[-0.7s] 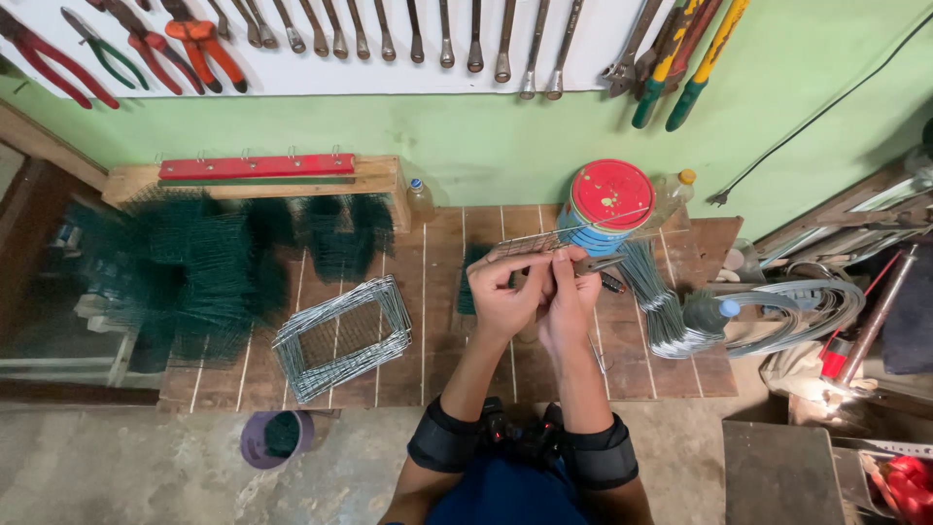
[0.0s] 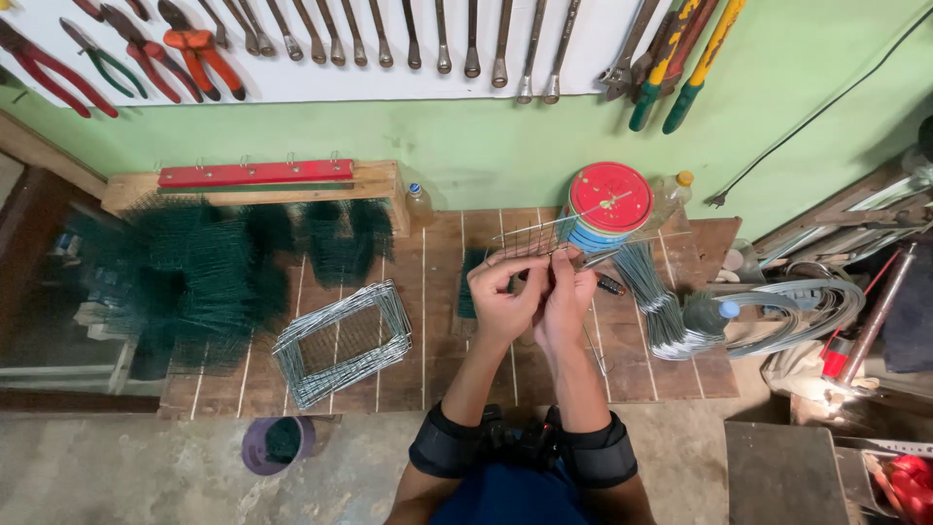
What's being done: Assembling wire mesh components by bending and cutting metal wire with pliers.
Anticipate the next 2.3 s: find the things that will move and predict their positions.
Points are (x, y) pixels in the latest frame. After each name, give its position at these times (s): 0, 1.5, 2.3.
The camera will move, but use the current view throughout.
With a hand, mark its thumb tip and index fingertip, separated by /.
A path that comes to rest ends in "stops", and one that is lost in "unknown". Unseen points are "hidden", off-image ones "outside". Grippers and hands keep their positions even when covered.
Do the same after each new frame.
wire mesh panel with bent wire: (532, 239) (529, 207) (511, 216)
small red-handled pliers: (592, 260) (588, 250) (567, 261)
left hand: (539, 262)/(541, 256) (508, 256)/(505, 235) (479, 237)/(459, 235)
right hand: (560, 251)/(557, 259) (558, 243)/(562, 250) (535, 252)/(544, 254)

